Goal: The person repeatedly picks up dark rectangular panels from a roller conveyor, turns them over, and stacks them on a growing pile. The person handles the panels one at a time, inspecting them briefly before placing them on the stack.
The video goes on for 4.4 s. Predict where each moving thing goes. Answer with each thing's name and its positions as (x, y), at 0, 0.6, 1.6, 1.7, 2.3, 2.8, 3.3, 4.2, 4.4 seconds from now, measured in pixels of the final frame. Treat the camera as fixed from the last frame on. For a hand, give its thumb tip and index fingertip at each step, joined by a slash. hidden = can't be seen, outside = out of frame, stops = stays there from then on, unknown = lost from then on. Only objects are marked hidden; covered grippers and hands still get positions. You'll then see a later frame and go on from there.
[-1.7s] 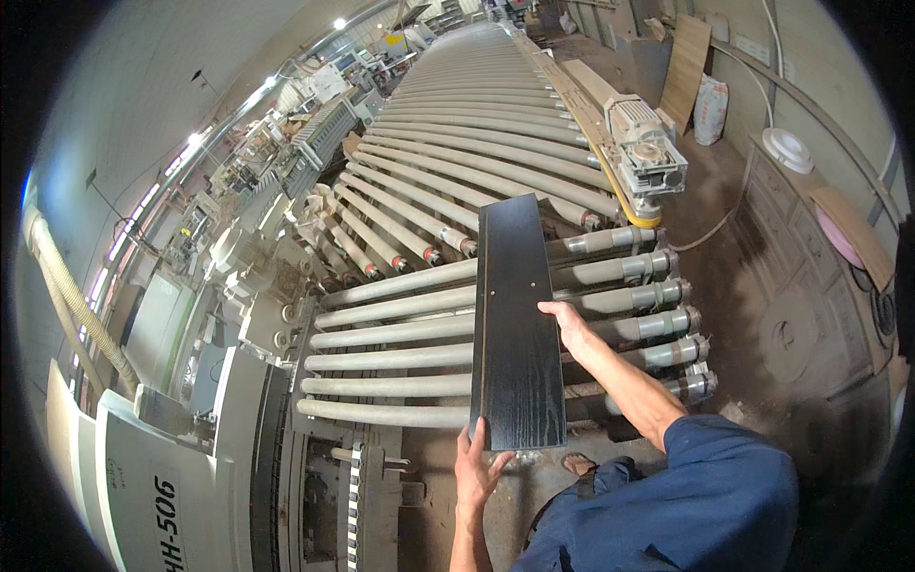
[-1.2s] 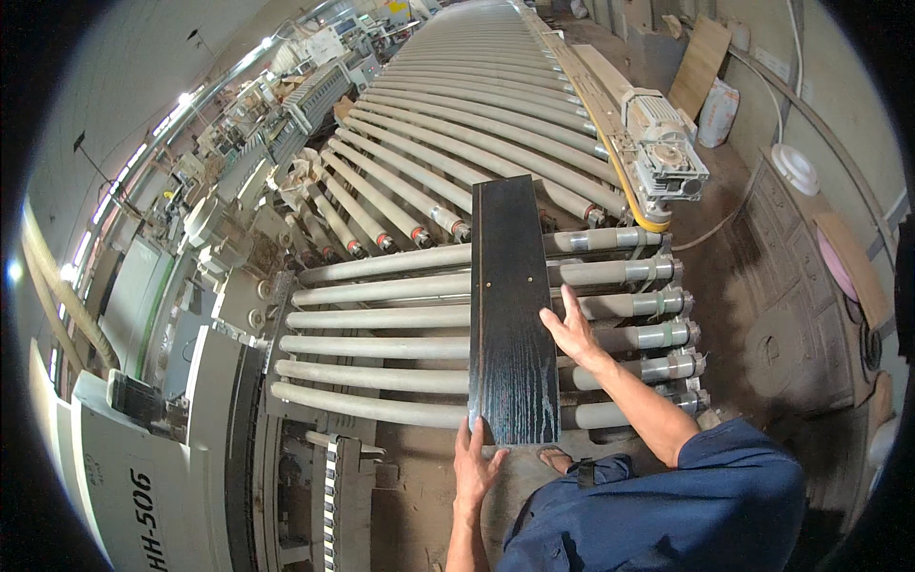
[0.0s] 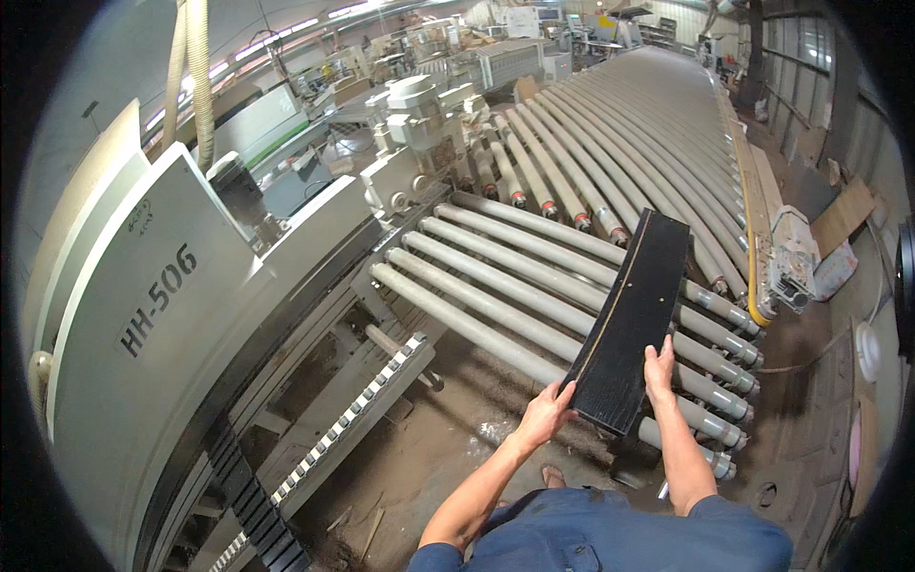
black grooved wooden panel: (254, 500) (254, 500) (254, 500) (321, 397) (382, 334) (396, 345) (446, 288) (426, 416) (431, 386)
left hand: (574, 414)/(574, 381) (509, 482)/(497, 470) (470, 538)/(478, 542) (470, 535)/(479, 541) (481, 533)/(484, 542) (486, 537)/(496, 541) (496, 545)/(501, 543) (478, 452)/(484, 441) (474, 457)/(476, 451)
right hand: (651, 346)/(669, 332) (659, 336)/(678, 320) (426, 424)/(415, 395) (417, 432)/(405, 401) (453, 384)/(448, 353) (496, 322)/(486, 300) (523, 272)/(513, 255) (504, 396)/(506, 373) (487, 437)/(493, 423)

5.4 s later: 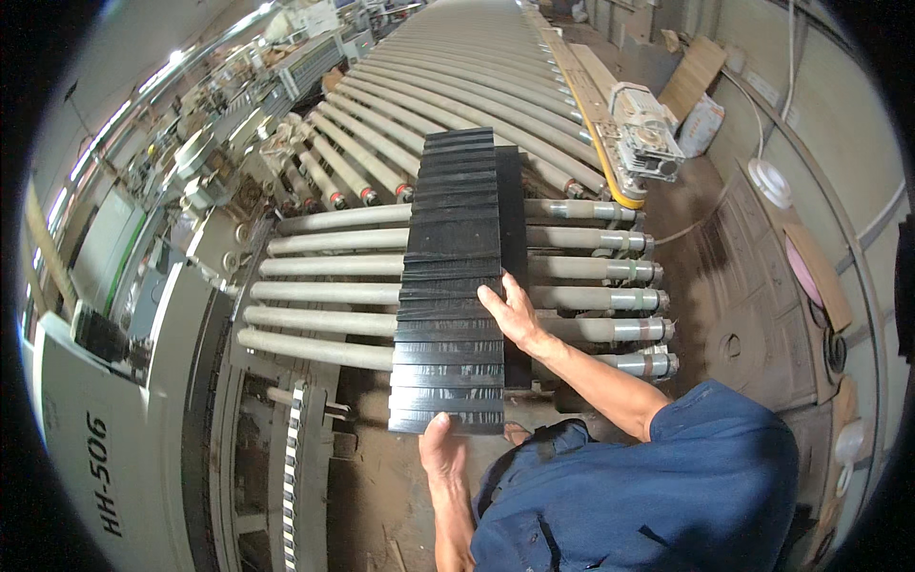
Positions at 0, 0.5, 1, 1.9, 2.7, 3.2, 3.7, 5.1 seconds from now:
black grooved wooden panel: (453, 272) (484, 263) (488, 287) (474, 270) stops
left hand: (446, 421)/(438, 390) (480, 388)/(488, 385) (451, 464)/(460, 463) (529, 538)/(535, 532) (509, 531)/(515, 525) (531, 514)/(543, 504) (519, 515)/(538, 499) (520, 520)/(539, 501)
right hand: (482, 291)/(485, 271) (514, 283)/(530, 265) (520, 275)/(536, 249) (330, 402)/(315, 381) (342, 420)/(329, 404) (329, 443)/(310, 429) (335, 476)/(308, 465) (356, 492)/(329, 485)

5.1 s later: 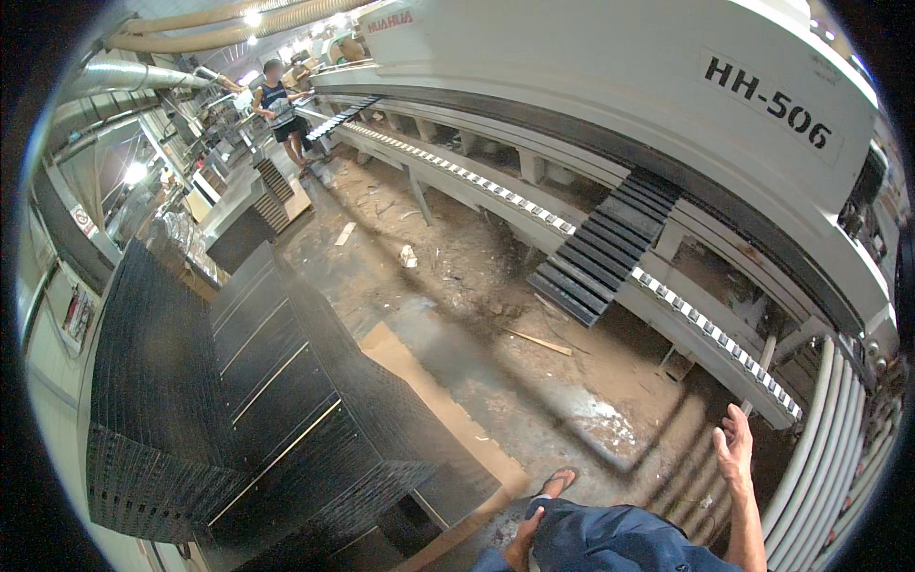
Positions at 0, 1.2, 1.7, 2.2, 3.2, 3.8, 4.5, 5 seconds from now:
black grooved wooden panel: (608, 243) (723, 310) (759, 357) (787, 384) (838, 435) (810, 457) (810, 498) hidden
left hand: (543, 505)/(539, 522) (519, 501)/(512, 513) (537, 486)/(523, 491) (548, 484)/(534, 488) (553, 495)/(543, 505) (697, 487)/(696, 484) (734, 525)/(763, 518) outside/(737, 564)
right hand: (717, 434)/(731, 408) (673, 401)/(702, 369) (711, 437)/(741, 408) (743, 467)/(775, 437) (784, 510)/(816, 478) (739, 502)/(770, 492) (812, 494)/(804, 490) outside

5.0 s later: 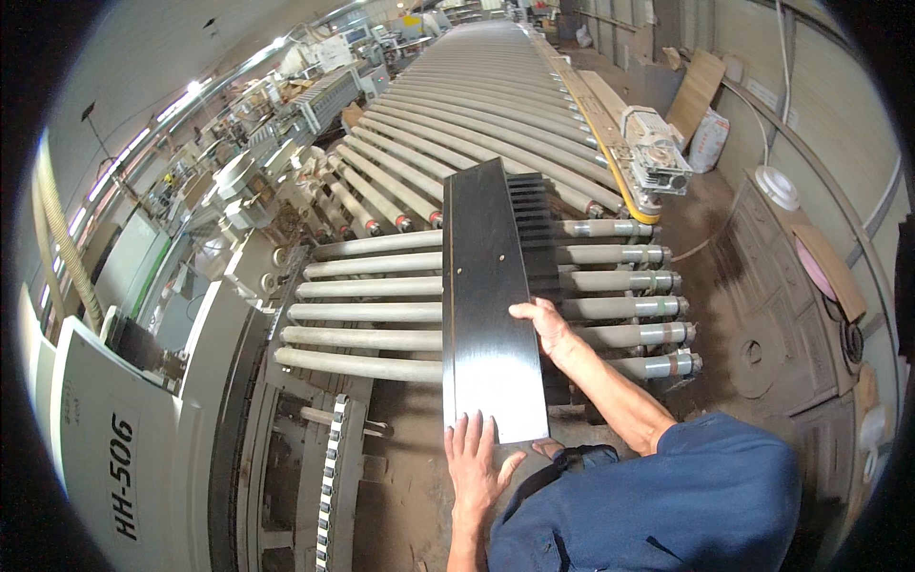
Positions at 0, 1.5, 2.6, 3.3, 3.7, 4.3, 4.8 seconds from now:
black grooved wooden panel: hidden hidden (539, 300) (559, 307) (556, 316) (553, 329) (532, 409)
black grooved wooden panel: (535, 250) hidden (547, 305) (566, 324) (564, 332) (560, 344) (543, 413)
black grooved wooden panel: (489, 297) (491, 344) (564, 329) (575, 341) (572, 346) (565, 358) (577, 442)
left hand: (525, 453)/(489, 420) (453, 490)/(452, 476) (411, 425)/(394, 410) (442, 416)/(415, 397) (463, 407)/(434, 388) (469, 410)/(420, 381) (530, 540)/(468, 537)
right hand: (513, 311)/(505, 306) (544, 238)/(556, 217) (656, 234)/(644, 228) (715, 229)/(691, 233) (733, 226)/(709, 227) (720, 225)/(700, 233) (603, 224)/(591, 233)

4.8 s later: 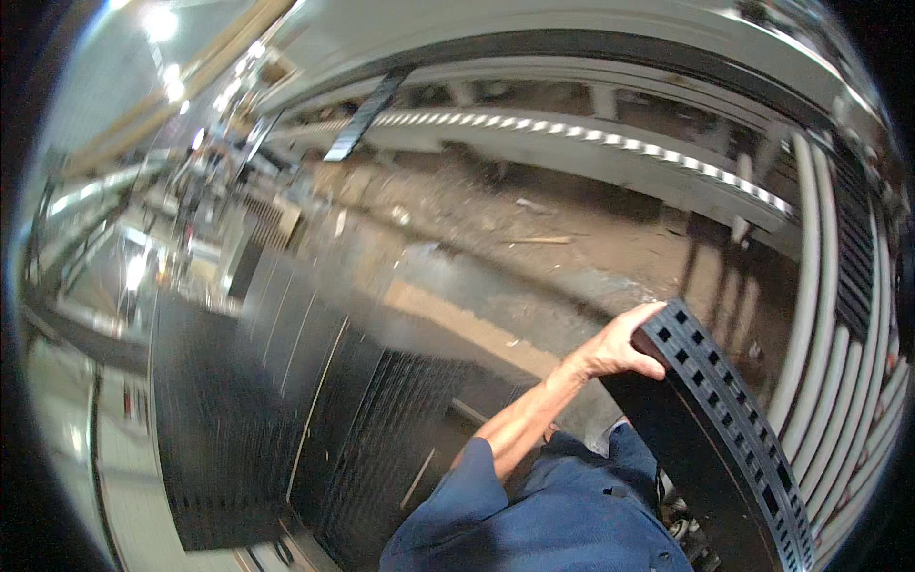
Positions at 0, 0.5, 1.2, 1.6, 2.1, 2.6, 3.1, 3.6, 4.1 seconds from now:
black grooved wooden panel: (751, 418) (524, 401) (309, 501) hidden hidden hidden hidden hidden hidden
black grooved wooden panel: (733, 425) (531, 418) (317, 505) hidden hidden hidden hidden hidden hidden
black grooved wooden panel: (696, 450) (531, 467) (347, 527) (306, 534) (288, 525) (280, 518) (289, 514) stops
left hand: (662, 378)/(676, 311) (377, 505)/(357, 462) outside outside (264, 565)/(273, 571) (256, 554)/(265, 560) (262, 546)/(270, 548) (274, 545)/(283, 542) (270, 545)/(278, 543)
right hand: (814, 546)/(812, 530) (823, 264)/(807, 255) (332, 321)/(360, 344) (286, 385)/(320, 388) (278, 409)/(308, 423) (290, 422)/(308, 432) (297, 421)/(312, 410) (299, 415)/(307, 416) (299, 407)/(309, 412)

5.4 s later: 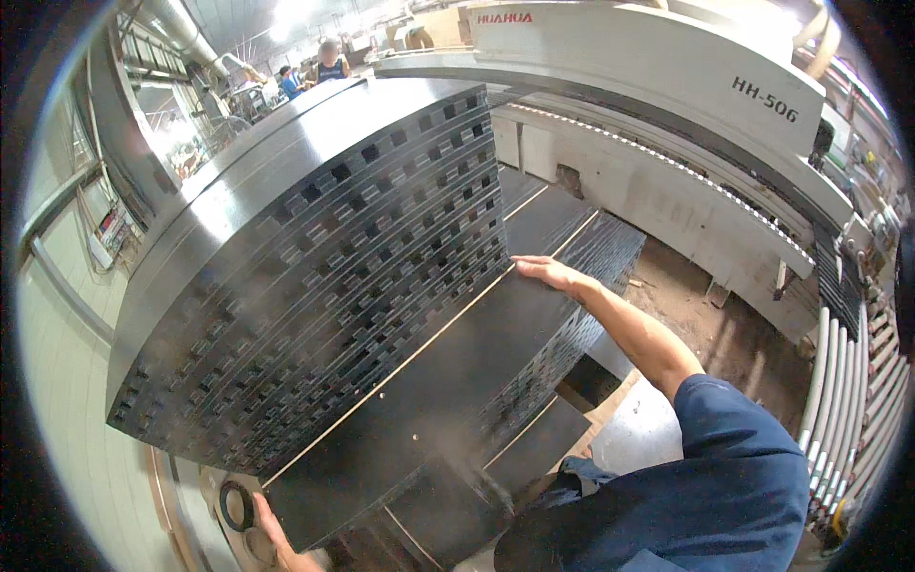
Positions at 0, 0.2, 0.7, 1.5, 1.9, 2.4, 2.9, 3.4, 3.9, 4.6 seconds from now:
black grooved wooden panel: (407, 408) (406, 409) (410, 415) (401, 419) (401, 419) (411, 408) (457, 384) hidden hidden hidden
left hand: (260, 499)/(267, 481) (262, 498)/(273, 485) (253, 503)/(275, 484) (283, 563)/(287, 535) (234, 512)/(252, 488) (232, 495)/(245, 483) (340, 516)/(333, 501) (713, 365)/(710, 362) (717, 348)/(714, 348) (779, 300)/(775, 304)
right hand: (519, 263)/(509, 263) (515, 267)/(507, 269) (541, 248)/(533, 257) (616, 262)/(592, 265) (595, 273)/(574, 280) (569, 300)/(550, 306) (690, 315)/(682, 311) (817, 389)/(816, 388) (849, 361)/(853, 362) (846, 346)/(852, 342)

